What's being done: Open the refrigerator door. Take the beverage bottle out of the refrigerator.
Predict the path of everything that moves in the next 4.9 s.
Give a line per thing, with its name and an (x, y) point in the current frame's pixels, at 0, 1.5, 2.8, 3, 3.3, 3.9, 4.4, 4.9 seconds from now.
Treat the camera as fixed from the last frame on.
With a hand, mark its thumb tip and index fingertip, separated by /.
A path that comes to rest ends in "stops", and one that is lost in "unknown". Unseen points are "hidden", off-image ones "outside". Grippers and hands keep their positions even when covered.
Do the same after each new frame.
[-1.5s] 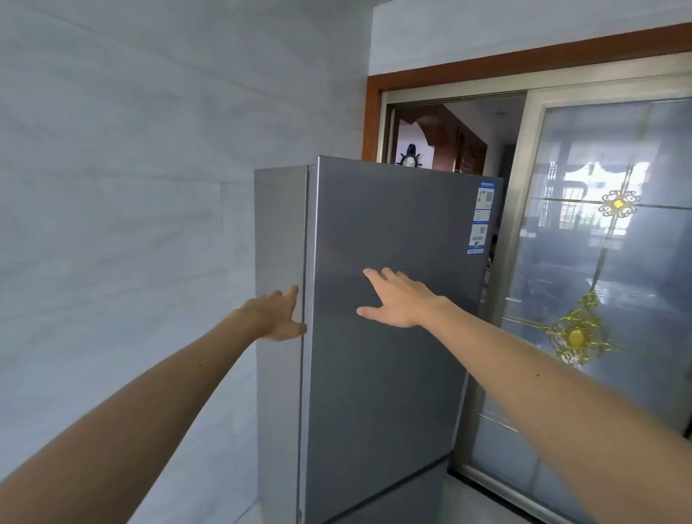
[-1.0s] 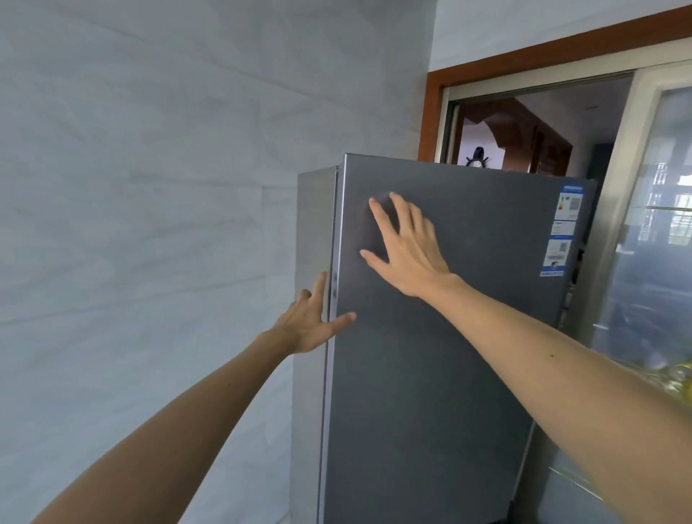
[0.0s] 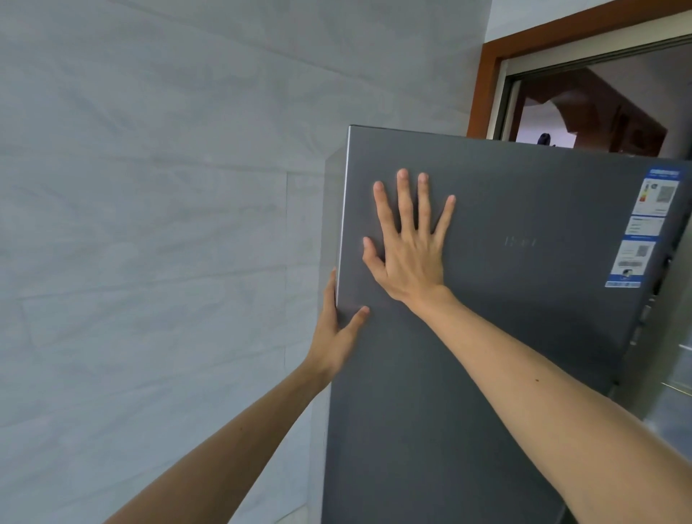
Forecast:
gray refrigerator door: (481, 359) (494, 413) outside outside outside outside stops
left hand: (365, 308)/(340, 270) (388, 382)/(356, 303) outside unknown
right hand: (370, 235)/(385, 182) (397, 253)/(435, 193) unknown

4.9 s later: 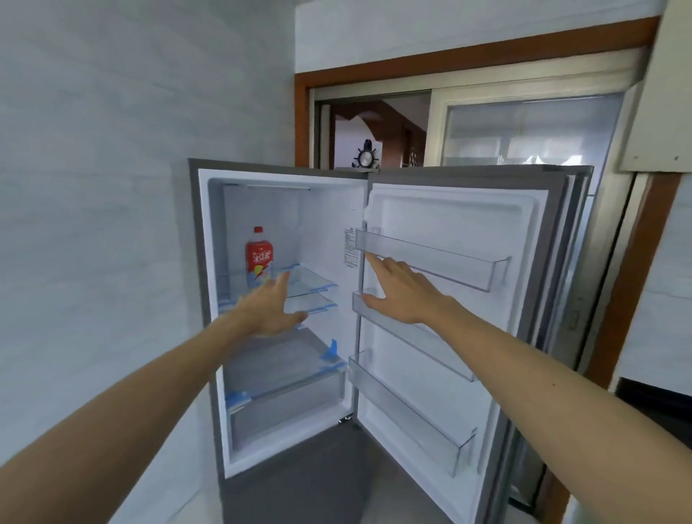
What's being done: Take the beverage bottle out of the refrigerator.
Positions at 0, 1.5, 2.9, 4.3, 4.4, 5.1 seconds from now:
iced tea bottle with red and blue label: (259, 258) (259, 258) (259, 258) (263, 242) (265, 240) (279, 252)
red bottle cap: (258, 229) (258, 229) (258, 229) (263, 211) (265, 209) (279, 217)
left hand: (310, 312)/(288, 267) (275, 292)/(263, 265) (265, 277)/(254, 259) (235, 247)/(245, 260) (235, 247)/(246, 260) (254, 255)/(268, 268)
right hand: (362, 294)/(369, 252) (311, 289)/(312, 264) (271, 257)/(278, 237) (261, 237)/(262, 220) (262, 235)/(264, 218) (274, 245)/(278, 226)

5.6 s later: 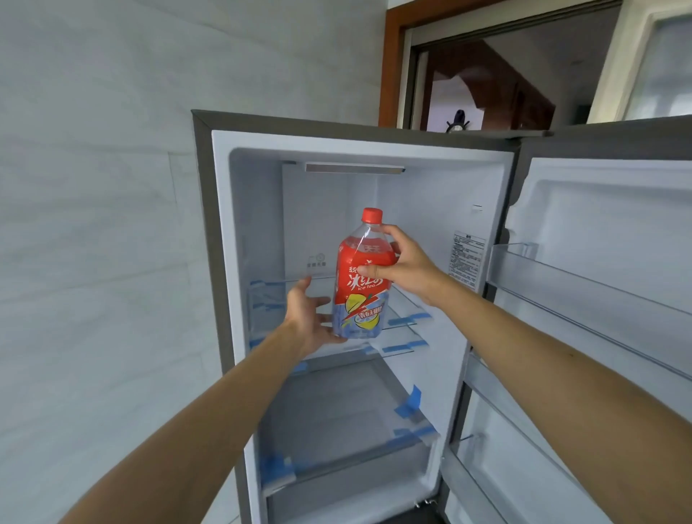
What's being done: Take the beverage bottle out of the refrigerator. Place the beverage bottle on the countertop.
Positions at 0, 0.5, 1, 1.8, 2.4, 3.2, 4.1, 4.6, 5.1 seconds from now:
iced tea bottle with red and blue label: (363, 280) (372, 315) (275, 381) outside hidden hidden hidden hidden hidden
red bottle cap: (372, 215) (378, 233) (270, 276) hidden hidden hidden hidden hidden hidden
left hand: (312, 278)/(332, 302) (293, 320)/(325, 339) (157, 424)/(214, 426) unknown
right hand: (357, 268)/(368, 229) (368, 299)/(375, 251) (265, 374)/(268, 299) unknown

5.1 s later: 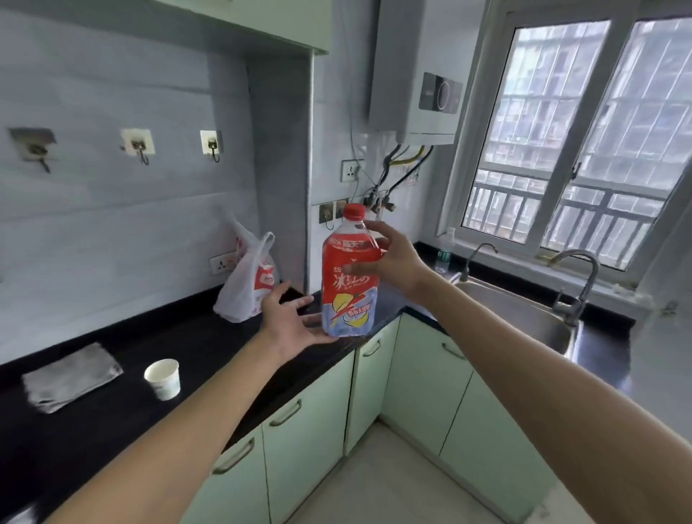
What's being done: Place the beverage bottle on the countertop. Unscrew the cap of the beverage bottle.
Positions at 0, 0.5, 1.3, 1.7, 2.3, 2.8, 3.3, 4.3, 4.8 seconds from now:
iced tea bottle with red and blue label: (350, 279) (272, 249) (154, 286) (109, 312) (100, 373) (112, 391) (113, 393) (119, 405) (112, 397)
red bottle cap: (355, 211) (266, 192) (132, 228) (85, 264) (89, 341) (109, 372) (111, 380) (119, 389) (113, 381)
left hand: (296, 283)/(319, 300) (225, 262)/(245, 277) (90, 310)/(124, 318) (48, 343)/(79, 350) (51, 407)/(79, 412) (63, 438)/(92, 436) (91, 428)/(100, 428) (132, 437)/(104, 416) (132, 401)/(95, 371)
right hand: (348, 273)/(360, 231) (269, 246)/(271, 209) (151, 281)/(138, 245) (98, 313)/(90, 278) (92, 383)/(87, 345) (106, 410)/(103, 371) (108, 414)/(105, 374) (112, 422)/(104, 379) (95, 388)/(101, 361)

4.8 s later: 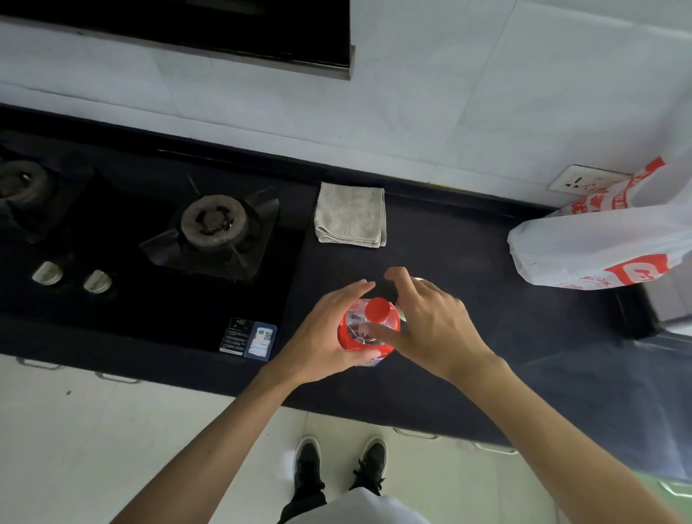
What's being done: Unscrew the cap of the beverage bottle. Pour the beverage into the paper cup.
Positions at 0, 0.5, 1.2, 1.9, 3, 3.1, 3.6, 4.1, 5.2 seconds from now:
red bottle cap: (378, 310) (375, 309) (377, 313) (376, 317) (379, 309) (380, 308) (389, 306) (453, 348) hidden
left hand: (381, 353)/(371, 281) (383, 344)/(376, 297) (381, 348)/(376, 297) (378, 347)/(375, 300) (380, 346)/(374, 304) (381, 346)/(375, 298) (382, 344)/(377, 297) stops
right hand: (361, 328)/(384, 282) (353, 304)/(399, 322) (380, 324)/(350, 291) (376, 322)/(349, 302) (355, 311)/(365, 289) (353, 303)/(371, 284) (380, 318)/(372, 297) (445, 358)/(458, 358) (442, 349)/(458, 315)

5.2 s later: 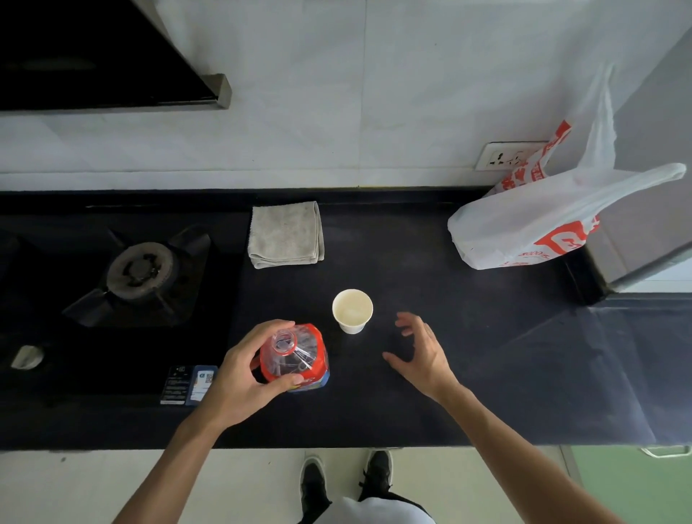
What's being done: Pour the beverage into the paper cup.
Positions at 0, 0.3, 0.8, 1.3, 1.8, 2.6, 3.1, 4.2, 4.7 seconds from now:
iced tea bottle with red and blue label: (295, 357) (294, 356) (290, 357) (293, 357) (294, 330) (316, 130) outside outside outside
white paper cup: (353, 311) (351, 310) (345, 318) (344, 337) (377, 318) (512, 105) outside outside outside
left hand: (302, 380)/(292, 322) (303, 377)/(292, 320) (303, 384)/(285, 316) (307, 385)/(285, 319) (308, 348)/(291, 286) (352, 157)/(366, 22) outside outside outside
right hand: (385, 358)/(397, 319) (345, 338)/(366, 289) (343, 339)/(359, 295) (346, 357)/(362, 302) (374, 333)/(395, 274) (458, 150)/(493, 40) outside (495, 9)/outside (469, 22)/outside

